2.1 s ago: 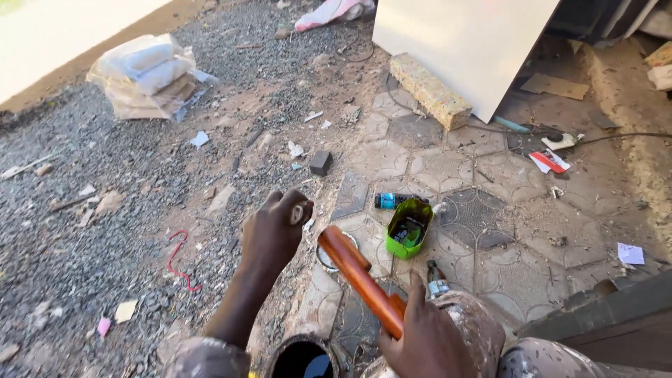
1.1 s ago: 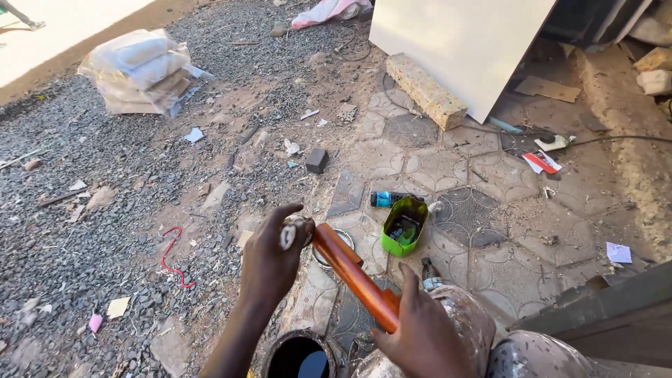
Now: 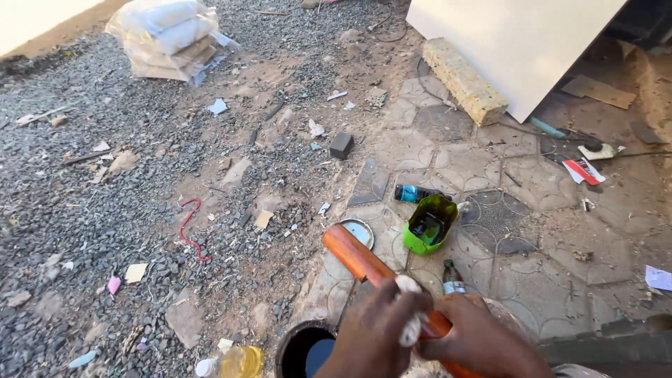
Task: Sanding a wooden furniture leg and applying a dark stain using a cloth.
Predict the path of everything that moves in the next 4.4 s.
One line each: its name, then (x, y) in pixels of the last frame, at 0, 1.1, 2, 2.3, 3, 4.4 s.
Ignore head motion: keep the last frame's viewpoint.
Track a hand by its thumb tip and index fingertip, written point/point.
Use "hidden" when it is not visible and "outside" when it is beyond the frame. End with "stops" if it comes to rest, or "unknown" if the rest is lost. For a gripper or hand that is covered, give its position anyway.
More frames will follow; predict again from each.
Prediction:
reddish-brown wooden furniture leg: (425, 318) (419, 314) (415, 300) (410, 310) (405, 315) (407, 327)
stained white cloth pad: (410, 310) (411, 276) (351, 277) (290, 250) (319, 338) (323, 371)
left hand: (418, 325)/(423, 306) (400, 295)/(408, 274) (365, 275)/(369, 281) (299, 244)/(291, 236) (319, 350)/(316, 355) outside/(321, 367)
right hand: (426, 353)/(429, 339) (418, 351)/(429, 330) (425, 344)/(430, 333) (421, 351)/(428, 339) (385, 316)/(400, 312) (379, 322)/(400, 313)

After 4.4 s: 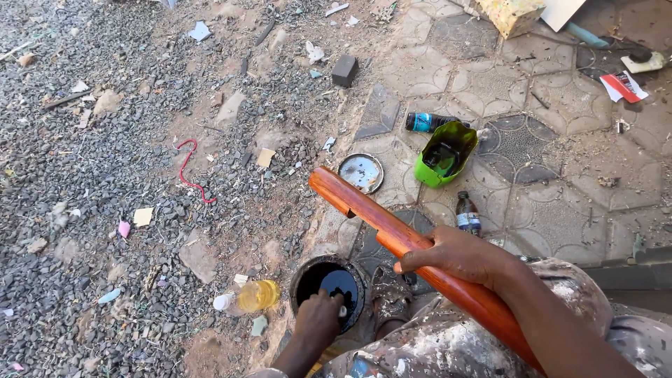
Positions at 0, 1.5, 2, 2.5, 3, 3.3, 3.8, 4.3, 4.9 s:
reddish-brown wooden furniture leg: (433, 269) (434, 271) (436, 269) (435, 272) (445, 265) (430, 253) (438, 277) (449, 272) (456, 269)
stained white cloth pad: (340, 306) (329, 317) (324, 320) (334, 315) (312, 276) (295, 241) (300, 226) (361, 210) (371, 233)
left hand: (336, 314)/(338, 302) (336, 313)/(337, 313) (322, 305)/(334, 311) (328, 320)/(333, 306) (315, 261)/(318, 255) (285, 229)/(290, 213) (296, 217)/(299, 199) (373, 211)/(385, 206) (380, 243)/(387, 224)
right hand: (404, 267)/(422, 254) (402, 267)/(428, 240) (404, 266)/(424, 253) (403, 269)/(425, 254) (423, 256)/(413, 264) (434, 278)/(447, 266) (431, 314)/(434, 300) (443, 305)/(438, 280) (450, 303)/(441, 286)

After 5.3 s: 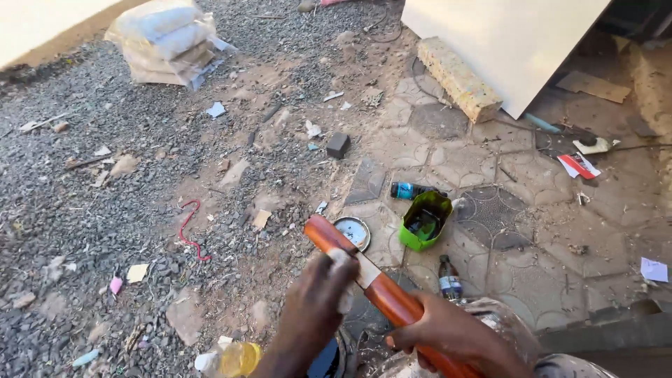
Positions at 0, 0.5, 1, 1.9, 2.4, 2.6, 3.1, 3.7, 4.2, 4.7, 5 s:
reddish-brown wooden furniture leg: (407, 312) (390, 315) (386, 315) (397, 314) (400, 310) stops
stained white cloth pad: (343, 273) (301, 229) (294, 225) (328, 275) (287, 241) (291, 244) (304, 269) (296, 233) (283, 225) (270, 225) (321, 282)
left hand: (341, 286)/(356, 267) (296, 234)/(304, 226) (289, 217)/(295, 216) (335, 273)/(343, 265) (280, 236)/(280, 222) (299, 240)/(296, 233) (311, 270)/(320, 253) (291, 232)/(306, 225) (282, 221)/(289, 210) (281, 218)/(276, 208) (329, 286)/(336, 278)
right hand: (392, 341)/(398, 308) (388, 356)/(403, 306) (390, 351)/(411, 300) (382, 347)/(399, 305) (380, 334)/(397, 300) (383, 336)/(400, 301) (387, 337)/(394, 311) (384, 340)/(398, 311) (384, 339)/(398, 308) (396, 337)/(397, 316) (396, 335)/(396, 317)

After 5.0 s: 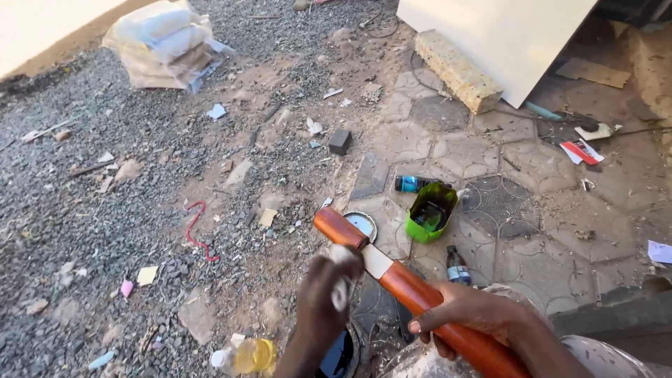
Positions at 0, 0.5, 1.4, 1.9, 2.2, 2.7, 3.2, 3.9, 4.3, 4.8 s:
reddish-brown wooden furniture leg: (424, 301) (424, 306) (420, 293) (429, 291) (439, 305) (437, 293) (440, 284) (438, 295) (464, 300) (456, 292)
stained white cloth pad: (342, 275) (308, 285) (343, 360) (319, 327) (329, 319) (328, 309) (318, 304) (353, 292) (338, 291) (353, 289)
left hand: (350, 279)/(358, 271) (317, 275)/(304, 265) (344, 346)/(348, 362) (317, 309)/(329, 324) (326, 300)/(340, 298) (323, 296)/(334, 288) (312, 289)/(322, 282) (354, 280)/(360, 275) (326, 274)/(339, 260) (357, 281)/(359, 269)
right hand: (419, 326)/(415, 309) (411, 328)/(410, 303) (389, 291)/(401, 274) (443, 326)/(438, 310) (446, 334)/(442, 299) (456, 318)/(431, 297) (465, 306)/(438, 297) (457, 336)/(469, 310) (489, 339)/(482, 307) (476, 316)/(474, 284)

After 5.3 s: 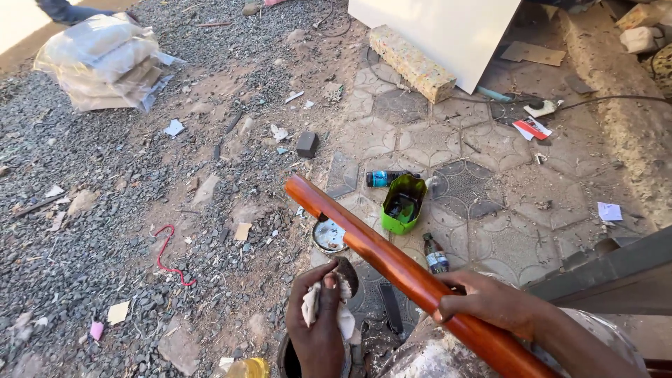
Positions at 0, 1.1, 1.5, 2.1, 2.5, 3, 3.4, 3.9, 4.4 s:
reddish-brown wooden furniture leg: (428, 293) (412, 302) (427, 305) (434, 301) (436, 300) (435, 302) (427, 303) (420, 306) (425, 304)
stained white cloth pad: (332, 291) (327, 297) (355, 294) (384, 306) (371, 294) (346, 241) (350, 229) (363, 242) (308, 232)
left hand: (331, 282)/(336, 270) (332, 291)/(321, 273) (366, 281)/(361, 270) (400, 313)/(399, 290) (380, 298)/(375, 294) (341, 238)/(350, 228) (350, 230)/(350, 224) (363, 251)/(361, 239) (325, 224)/(320, 225)
right hand: (437, 311)/(429, 282) (432, 342)/(411, 285) (472, 362)/(435, 312) (471, 362)/(435, 313) (468, 361)/(435, 307) (466, 353)/(439, 304) (461, 357)/(436, 317) (445, 353)/(436, 306) (459, 360)/(443, 311)

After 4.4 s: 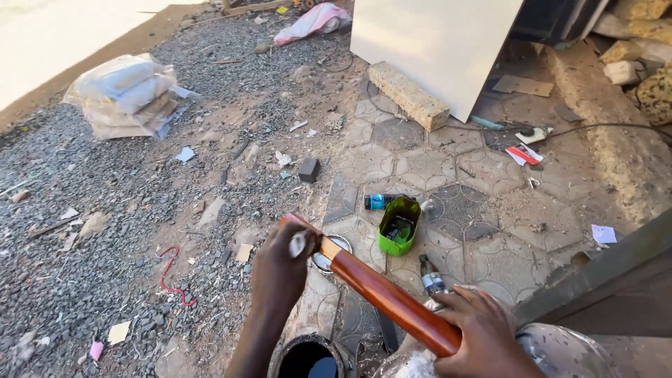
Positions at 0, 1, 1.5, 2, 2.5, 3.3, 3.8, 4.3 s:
reddish-brown wooden furniture leg: (412, 316) (416, 304) (420, 315) (423, 317) (413, 313) (421, 310) (427, 313) (424, 298)
stained white cloth pad: (299, 243) (328, 297) (329, 284) (336, 252) (342, 235) (325, 281) (345, 286) (340, 262)
left hand: (315, 236)/(311, 237) (322, 290)/(316, 294) (344, 277)/(341, 267) (337, 253)/(342, 241) (341, 235)/(341, 224) (315, 267)/(326, 259) (348, 279)/(341, 274) (349, 258)/(353, 244)
right hand: (443, 371)/(429, 323) (434, 348)/(470, 328) (445, 368)/(462, 334) (444, 364)/(465, 336) (437, 357)/(461, 338) (443, 363)/(470, 335) (457, 345)/(460, 354) (446, 375)/(439, 346)

